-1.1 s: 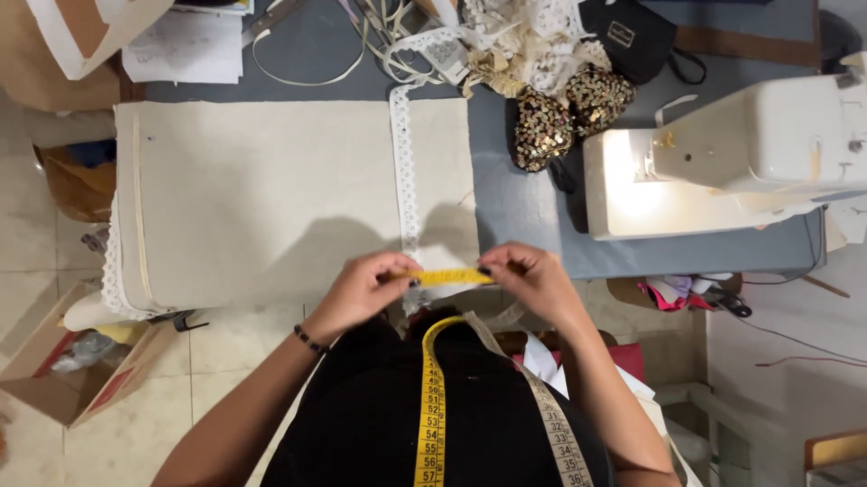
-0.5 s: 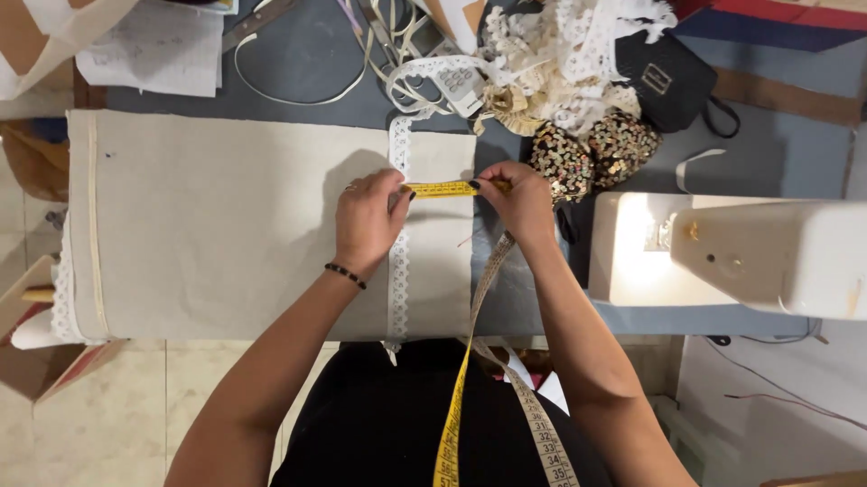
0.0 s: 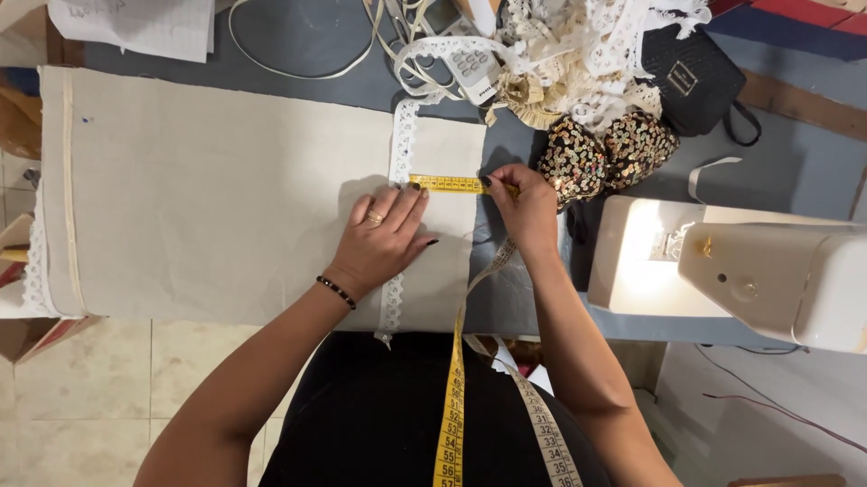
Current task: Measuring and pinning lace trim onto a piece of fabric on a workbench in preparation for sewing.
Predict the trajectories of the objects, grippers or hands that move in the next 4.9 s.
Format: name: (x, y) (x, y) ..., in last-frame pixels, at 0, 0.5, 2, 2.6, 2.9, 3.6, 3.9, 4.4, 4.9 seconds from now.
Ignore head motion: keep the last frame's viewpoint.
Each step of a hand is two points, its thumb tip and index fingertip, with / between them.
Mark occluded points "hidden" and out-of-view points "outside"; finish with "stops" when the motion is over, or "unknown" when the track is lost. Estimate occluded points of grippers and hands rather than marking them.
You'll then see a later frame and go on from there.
yellow and white measuring tape: (450, 184) (457, 182) (450, 172) (453, 173) (453, 173) (471, 304) (454, 323) (485, 367) (449, 365)
left hand: (437, 235)/(427, 195) (414, 214)/(410, 184) (398, 186)/(417, 174) (397, 185)/(417, 173) (396, 186)/(418, 172) (401, 180)/(411, 159) (401, 181)/(413, 160) (396, 300)/(403, 262) (396, 304)/(402, 254)
right hand: (489, 179)/(493, 179) (494, 186)/(497, 184) (478, 171)/(481, 165) (496, 167)/(493, 161) (495, 169)/(492, 162) (434, 221)/(419, 212) (456, 295)/(444, 267) (502, 337)/(485, 306) (455, 375)/(446, 355)

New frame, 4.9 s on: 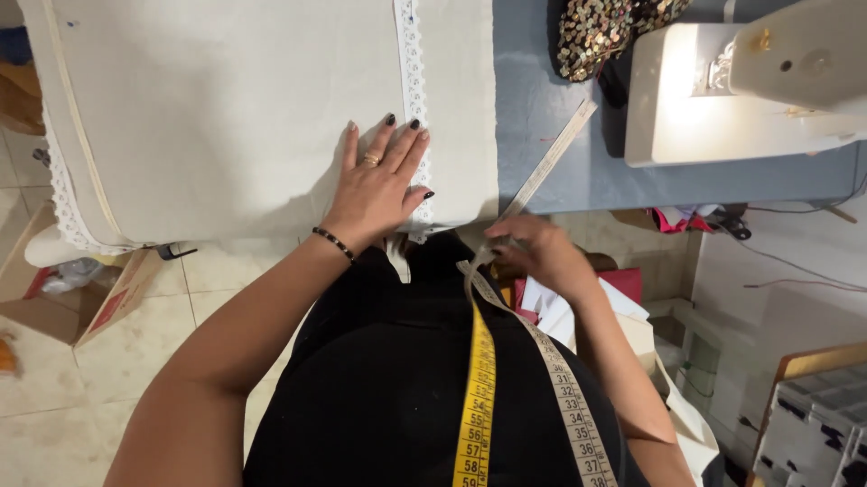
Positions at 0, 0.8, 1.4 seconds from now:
yellow and white measuring tape: (490, 243) (481, 361) (534, 282)
left hand: (427, 191)/(425, 136) (447, 219)/(455, 176) (384, 304)/(396, 308)
right hand: (498, 253)/(486, 234) (480, 334)/(447, 310) (619, 264)/(589, 258)

